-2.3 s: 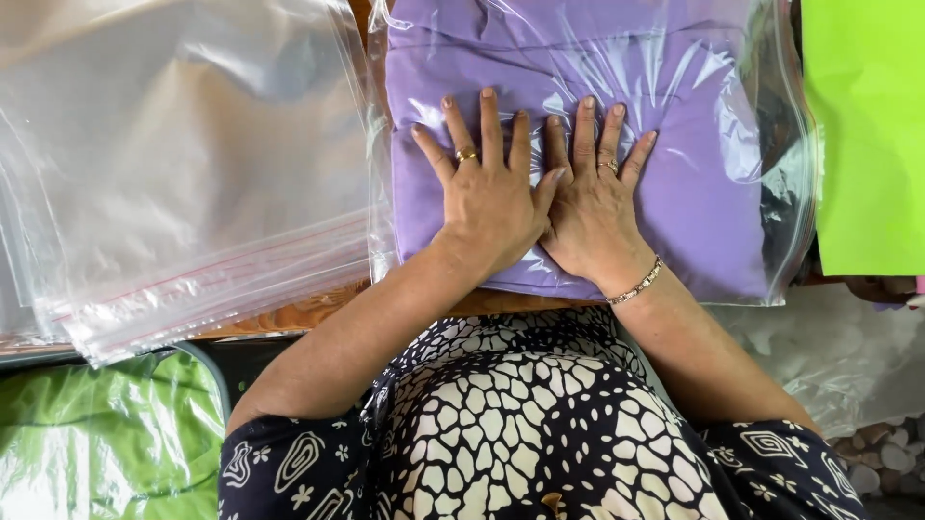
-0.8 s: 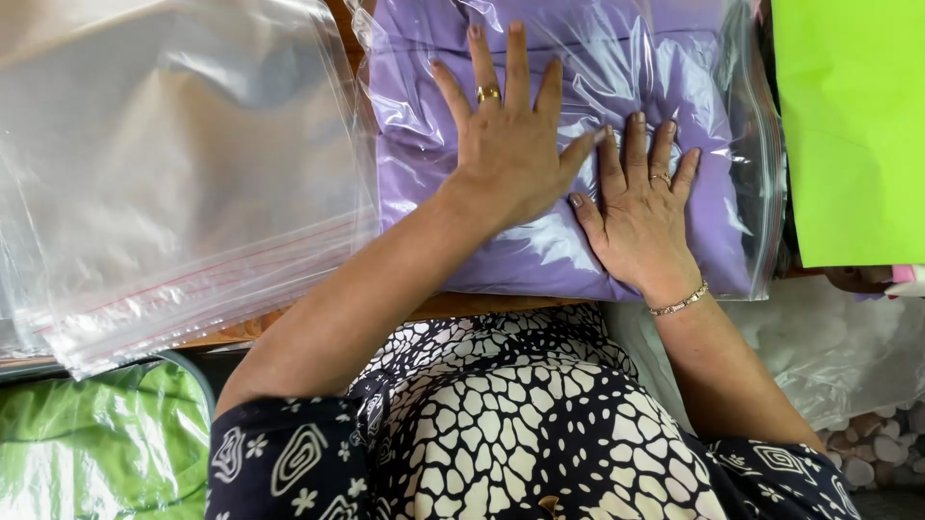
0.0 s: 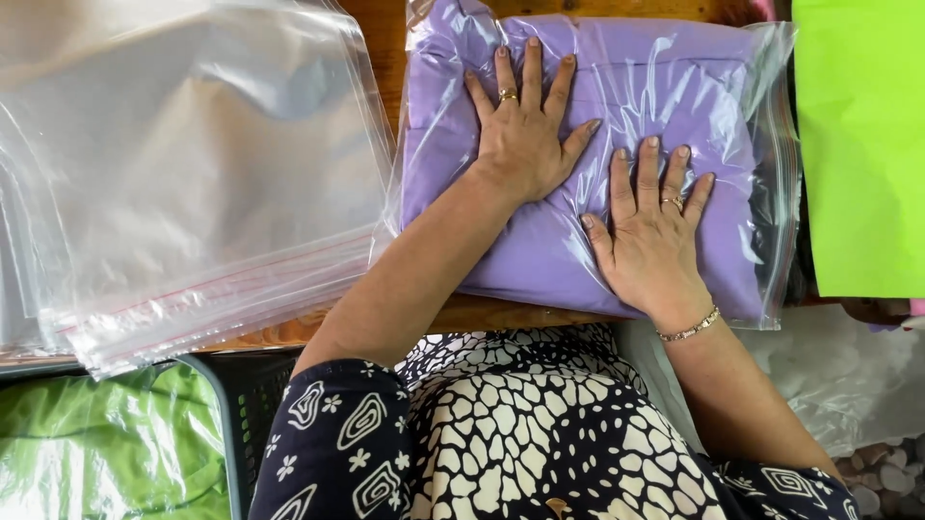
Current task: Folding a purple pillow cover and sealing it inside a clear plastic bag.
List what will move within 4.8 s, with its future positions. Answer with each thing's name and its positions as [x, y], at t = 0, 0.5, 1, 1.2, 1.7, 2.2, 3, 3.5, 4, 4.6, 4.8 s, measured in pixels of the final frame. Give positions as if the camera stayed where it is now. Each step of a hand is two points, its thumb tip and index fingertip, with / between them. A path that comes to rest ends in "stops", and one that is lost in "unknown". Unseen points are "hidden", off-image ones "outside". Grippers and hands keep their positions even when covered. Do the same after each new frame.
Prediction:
purple pillow cover in clear plastic bag: [585, 162] [582, 171] [506, 212] [505, 201] [500, 196] [500, 193] [497, 193] [500, 215] [605, 56] [549, 139] [538, 129]
left hand: [597, 120]/[568, 55] [542, 124]/[548, 100] [548, 140]/[551, 76] [599, 99]/[581, 50] [585, 118]/[570, 65] [584, 117]/[569, 65] [589, 107]/[568, 58] [570, 166]/[587, 27] [460, 2]/[508, 27] [553, 151]/[532, 80] [539, 131]/[508, 62]
right hand: [585, 218]/[619, 151] [588, 239]/[616, 178] [624, 169]/[639, 110] [598, 137]/[620, 75] [593, 150]/[606, 90] [592, 148]/[602, 87] [614, 130]/[636, 61] [582, 159]/[603, 43] [787, 24]/[821, 60] [675, 155]/[706, 108] [578, 156]/[628, 92]

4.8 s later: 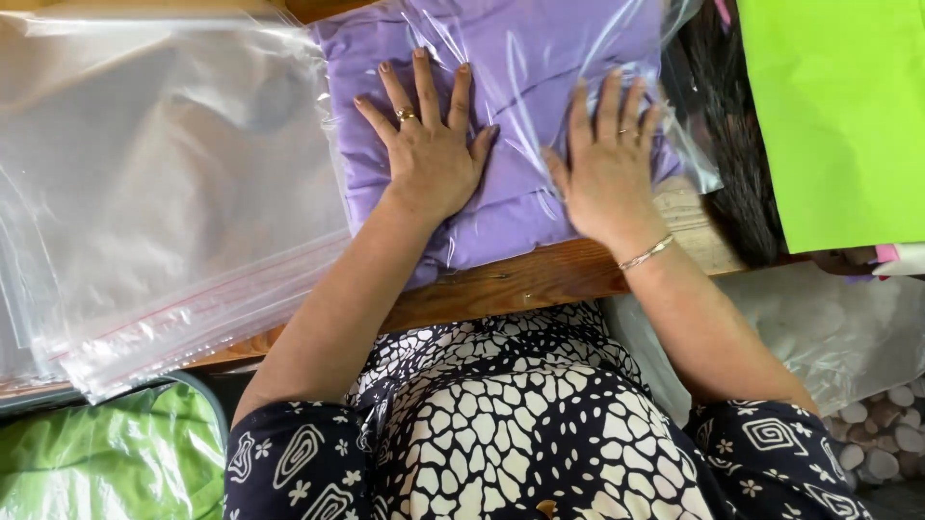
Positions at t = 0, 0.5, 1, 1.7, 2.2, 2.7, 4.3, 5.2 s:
purple pillow cover in clear plastic bag: [499, 123] [506, 129] [474, 142] [470, 154] [500, 156] [500, 162] [511, 163] [527, 163]
left hand: [499, 124]/[463, 62] [487, 144]/[467, 126] [588, 135]/[568, 58] [655, 172]/[628, 71] [505, 83]/[441, 3] [541, 116]/[518, 36] unknown
right hand: [538, 144]/[580, 78] [540, 172]/[569, 111] [631, 123]/[620, 107] [644, 70]/[640, 5] [649, 102]/[667, 89] [568, 89]/[537, 81] [651, 261]/[681, 254] [655, 12]/outside

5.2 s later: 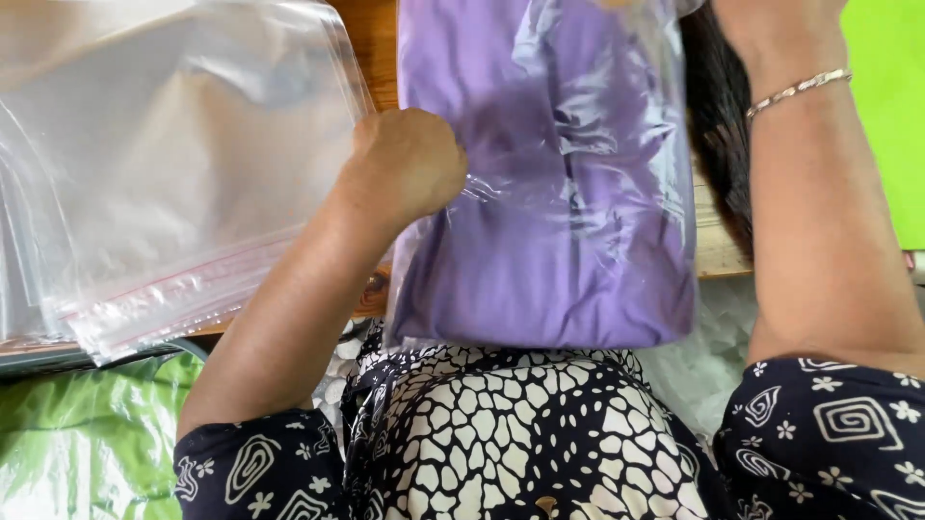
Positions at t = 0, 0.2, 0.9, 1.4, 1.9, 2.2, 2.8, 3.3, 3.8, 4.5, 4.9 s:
purple pillow cover in clear plastic bag: [542, 159] [542, 175] [540, 155] [542, 171] [542, 168] [540, 177] [536, 181] [532, 177] [536, 177] [549, 164] [548, 161]
left hand: [457, 161]/[435, 164] [511, 110]/[469, 68] [539, 116]/[536, 64] [543, 136]/[540, 83] [550, 84]/[539, 73] [553, 50]/[532, 19] [539, 71]/[528, 40] [545, 66]/[529, 31] [545, 45]/[522, 9] [568, 232]/[535, 154] [559, 236]/[533, 153]
right hand: [680, 15]/outside [571, 77]/outside [544, 147]/[564, 84] [543, 172]/[565, 104] [588, 125]/[590, 66] [557, 78]/[571, 29] [552, 92]/[565, 46] [570, 64]/[589, 32] [585, 75]/[607, 31] [544, 244]/[567, 168] [577, 222]/[597, 151]

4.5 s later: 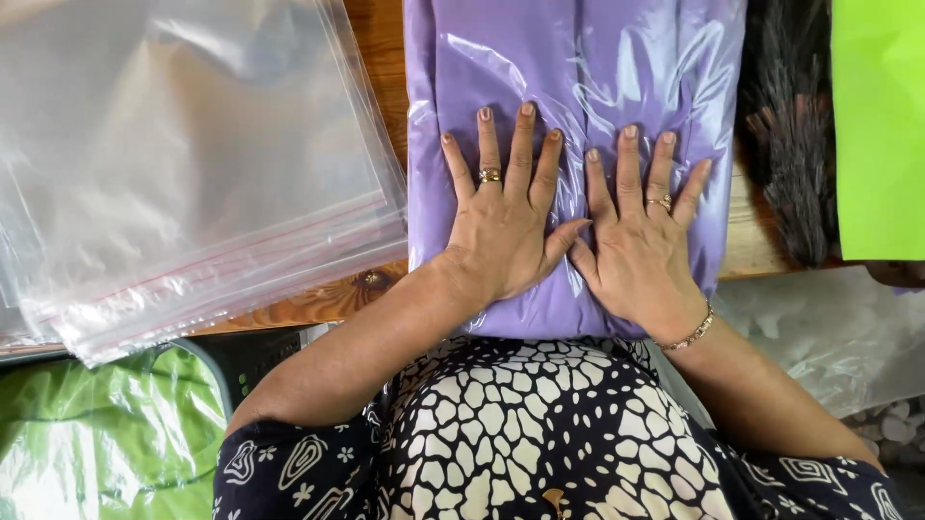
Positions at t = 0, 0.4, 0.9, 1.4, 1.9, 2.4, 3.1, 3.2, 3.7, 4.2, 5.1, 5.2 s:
purple pillow cover in clear plastic bag: [571, 144] [570, 141] [585, 158] [431, 115] [437, 124] [438, 127] [439, 124] [439, 125] [441, 124] [443, 124] [513, 161] [507, 159]
left hand: [589, 223]/[554, 132] [579, 228]/[553, 130] [517, 107]/[517, 104] [527, 49]/outside [597, 120]/[580, 29] [594, 127]/[579, 40] [600, 133]/[582, 46] [601, 133]/[583, 45] [588, 112]/[576, 38] [587, 95]/[573, 33] [520, 92]/[491, 3] [512, 86]/[483, 3]
right hand: [561, 235]/[591, 150] [600, 214]/[626, 130] [701, 136]/[729, 135] [614, 282]/[625, 273] [656, 224]/[679, 191] [632, 281]/[632, 251] [695, 226]/[749, 173] [635, 245]/[693, 168] [525, 234]/[566, 148] [515, 270]/[562, 150] [529, 136]/[546, 45] [531, 118]/[542, 23]

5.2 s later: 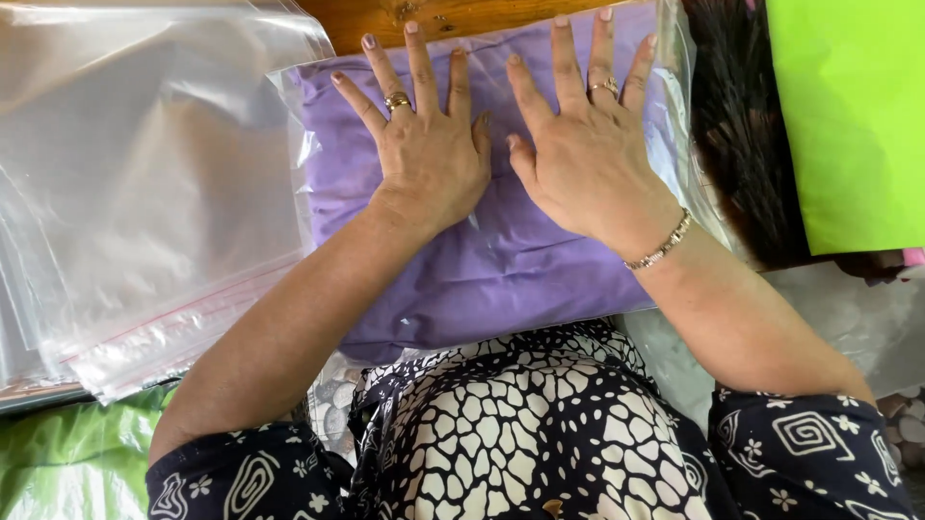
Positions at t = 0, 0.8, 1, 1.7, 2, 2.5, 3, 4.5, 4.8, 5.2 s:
purple pillow cover in clear plastic bag: [491, 181] [500, 174] [500, 174] [502, 175] [500, 171] [501, 171] [500, 177] [510, 169] [496, 168] [501, 164]
left hand: [491, 116]/[460, 47] [496, 120]/[465, 65] [496, 118]/[463, 64] [495, 118]/[462, 65] [496, 117]/[461, 65] [495, 119]/[461, 67] [502, 128]/[460, 64] [717, 96]/[718, 48] [646, 99]/[661, 59] [643, 96]/[651, 65]
right hand: [509, 143]/[512, 61] [508, 126]/[527, 62] [507, 123]/[525, 61] [503, 123]/[521, 58] [503, 122]/[521, 59] [503, 126]/[520, 61] [524, 137]/[547, 66] [545, 204]/[567, 140] [541, 199]/[568, 124] [556, 206]/[579, 143]

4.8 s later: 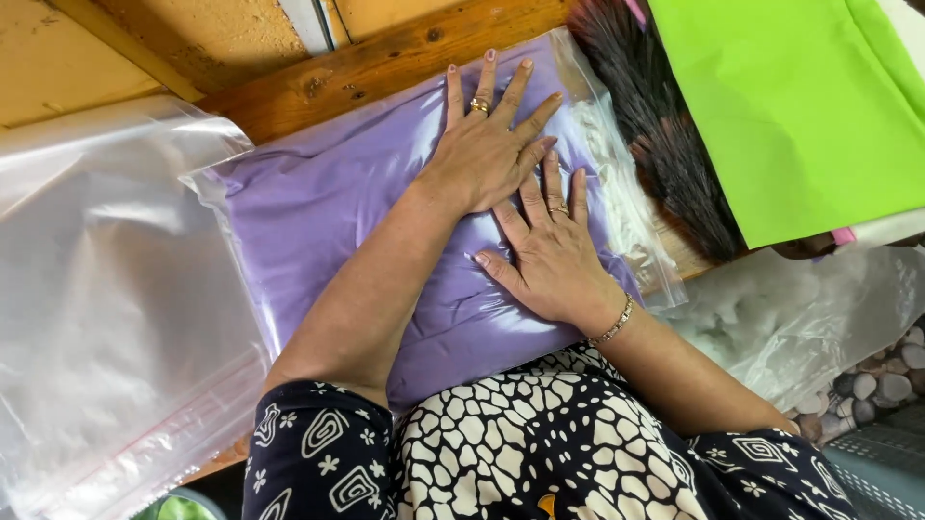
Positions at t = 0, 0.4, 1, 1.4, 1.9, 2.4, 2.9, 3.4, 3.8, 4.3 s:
right hand: [474, 255]/[485, 177] [491, 257]/[500, 192] [517, 265]/[540, 194] [514, 263]/[539, 191] [515, 265]/[541, 192] [607, 140]/[625, 126] [593, 142]/[601, 143] [605, 166]/[619, 146] [586, 157]/[612, 108] [502, 266]/[532, 188]

